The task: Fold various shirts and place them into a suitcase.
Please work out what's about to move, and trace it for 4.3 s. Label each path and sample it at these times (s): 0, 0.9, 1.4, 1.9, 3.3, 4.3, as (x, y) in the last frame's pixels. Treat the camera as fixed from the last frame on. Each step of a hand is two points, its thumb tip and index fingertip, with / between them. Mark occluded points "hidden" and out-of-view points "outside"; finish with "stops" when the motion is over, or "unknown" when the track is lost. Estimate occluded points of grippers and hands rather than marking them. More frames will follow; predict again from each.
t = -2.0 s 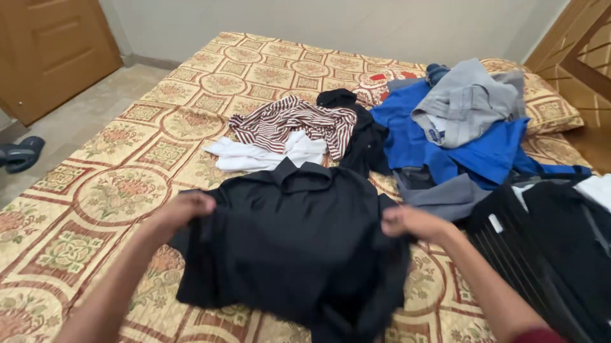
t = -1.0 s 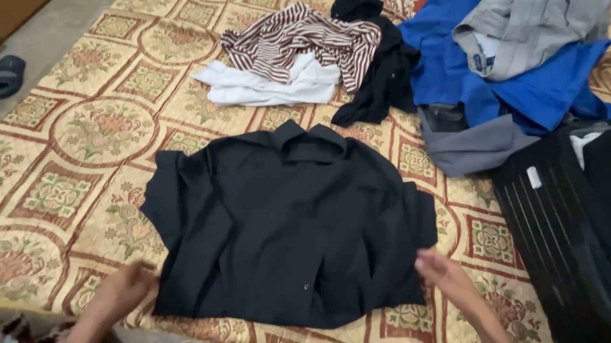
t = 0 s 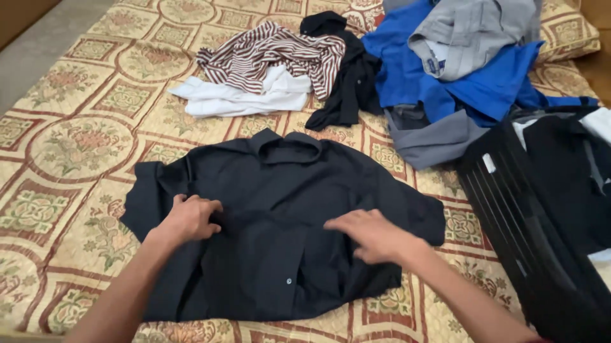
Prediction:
black short-sleeved collared shirt: (277, 233) (283, 222) (272, 223) (279, 221) (280, 210) (286, 207)
left hand: (215, 231)/(219, 211) (173, 245)/(151, 213) (138, 197)/(137, 192) (259, 219)/(256, 201) (244, 170)/(235, 162) (127, 189)/(113, 201)
right hand: (357, 240)/(333, 220) (253, 219)/(262, 186) (295, 172)/(291, 169) (312, 237)/(306, 229) (311, 178)/(316, 156) (235, 173)/(231, 160)

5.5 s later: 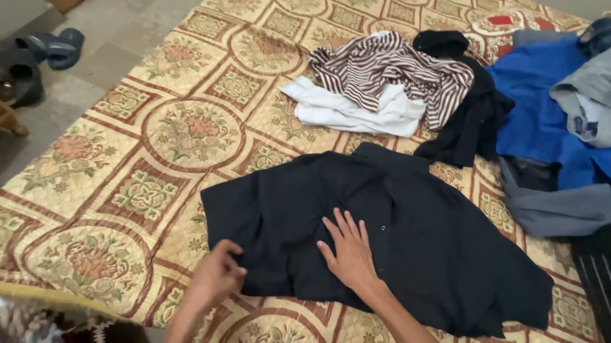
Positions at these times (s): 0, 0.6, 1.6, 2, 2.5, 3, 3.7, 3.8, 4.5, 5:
black short-sleeved collared shirt: (377, 238) (385, 236) (388, 241) (373, 250) (368, 245) (373, 245) (376, 251) (377, 250) (350, 250) (345, 245)
left hand: (247, 272)/(239, 252) (243, 196)/(230, 196) (277, 196)/(271, 187) (321, 186)/(303, 181) (332, 236)/(330, 205) (410, 277)/(410, 245) (447, 234)/(463, 226) (446, 264)/(475, 263) (363, 253)/(384, 247) (329, 254)/(336, 233)
right hand: (321, 247)/(327, 220) (268, 211)/(279, 183) (268, 252)/(278, 235) (291, 253)/(290, 241) (347, 252)/(354, 248) (492, 303)/(536, 325) (395, 270)/(410, 258) (385, 291)/(400, 277) (369, 298)/(384, 278) (353, 249)/(378, 221)

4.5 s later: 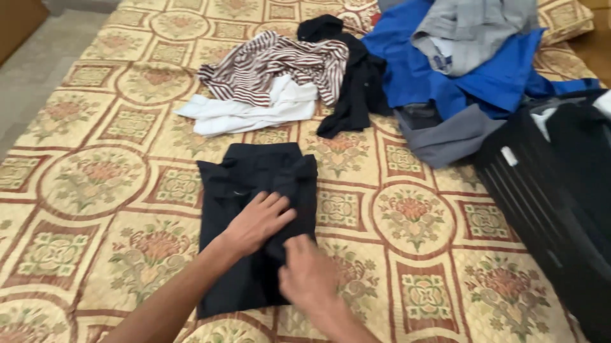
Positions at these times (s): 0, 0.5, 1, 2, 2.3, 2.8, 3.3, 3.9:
black short-sleeved collared shirt: (258, 227) (257, 226) (259, 220) (261, 220) (262, 227) (261, 185) (259, 181) (264, 187)
left hand: (275, 226)/(291, 214) (246, 238)/(248, 218) (252, 193)/(237, 168) (252, 237)/(258, 215) (196, 303)/(230, 267) (217, 170)/(214, 169) (252, 182)/(247, 161) (228, 183)/(193, 177)
right hand: (285, 263)/(292, 241) (265, 226)/(279, 194) (266, 188)/(282, 164) (273, 231)/(273, 211) (339, 277)/(306, 255) (308, 161)/(316, 154) (273, 186)/(277, 165) (299, 183)/(326, 179)

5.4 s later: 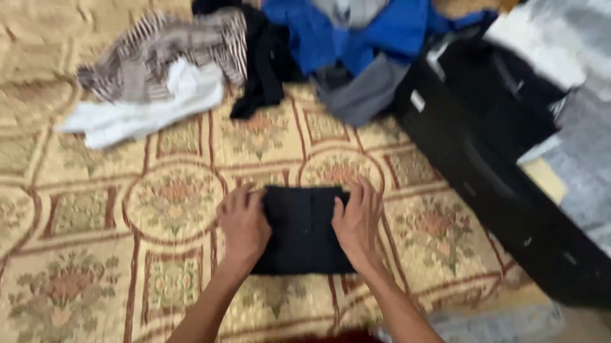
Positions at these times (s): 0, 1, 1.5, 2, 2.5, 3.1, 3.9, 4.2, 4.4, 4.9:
black short-sleeved collared shirt: (301, 231) (301, 233) (186, 243) (184, 269) (191, 288) (196, 271) (516, 205) (541, 99) (512, 84) (475, 89)
left hand: (253, 210)/(253, 192) (282, 243)/(269, 220) (141, 253)/(163, 242) (145, 307)/(127, 295) (112, 282)/(110, 283) (129, 278)/(126, 274) (478, 132)/(463, 125) (518, 19)/(494, 8) (469, 27)/(467, 0) (471, 78)/(465, 56)
right hand: (338, 198)/(350, 178) (338, 237)/(344, 230) (146, 292)/(150, 271) (228, 242)/(240, 218) (226, 242)/(235, 237) (245, 238)/(264, 230) (605, 251)/outside outside/(606, 126) (551, 129)/(548, 151) (478, 83)/(497, 63)

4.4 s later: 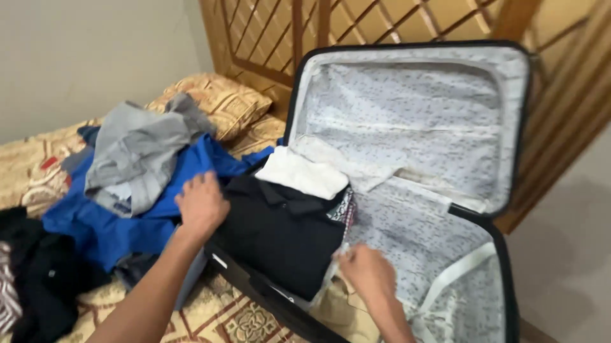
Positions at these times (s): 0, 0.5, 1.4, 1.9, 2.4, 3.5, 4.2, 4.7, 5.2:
brown and white striped shirt: (8, 291) (8, 291) (8, 291) (8, 291) (8, 291) outside outside (122, 253) (122, 253)
left hand: (223, 199)/(212, 179) (266, 221)/(258, 201) outside outside outside unknown
right hand: (326, 262)/(341, 276) (264, 233)/(272, 208) outside outside outside outside (29, 247)/(14, 258) outside outside

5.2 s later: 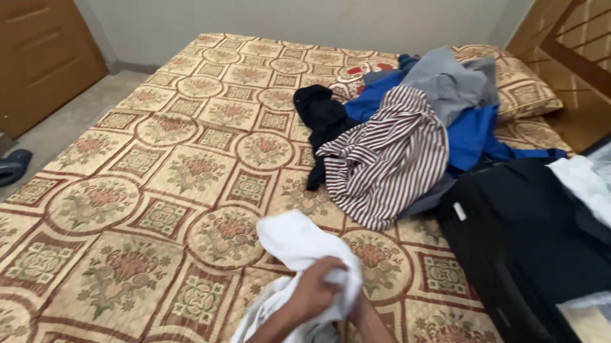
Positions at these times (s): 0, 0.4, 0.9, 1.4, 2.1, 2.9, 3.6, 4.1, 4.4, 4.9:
white long-sleeved shirt: (301, 276) (335, 259) (299, 241) (293, 231) (286, 284) (284, 282) (292, 283) (298, 285) (328, 293) (320, 281)
left hand: (336, 292)/(345, 268) (262, 201)/(260, 191) (259, 194)/(276, 193) (267, 160)/(258, 165) (281, 290)/(281, 269) (337, 306)/(353, 270) (318, 290)/(323, 272) (256, 278)/(240, 250) (305, 309)/(315, 288) (269, 245)/(259, 218)
right hand: (339, 277)/(325, 278) (361, 267)/(349, 265) (334, 209)/(326, 206) (361, 198)/(330, 198) (383, 257)/(383, 253) (359, 292)/(356, 289) (362, 312)/(357, 301) (465, 314)/(452, 296) (367, 305)/(403, 297) (392, 261)/(396, 252)

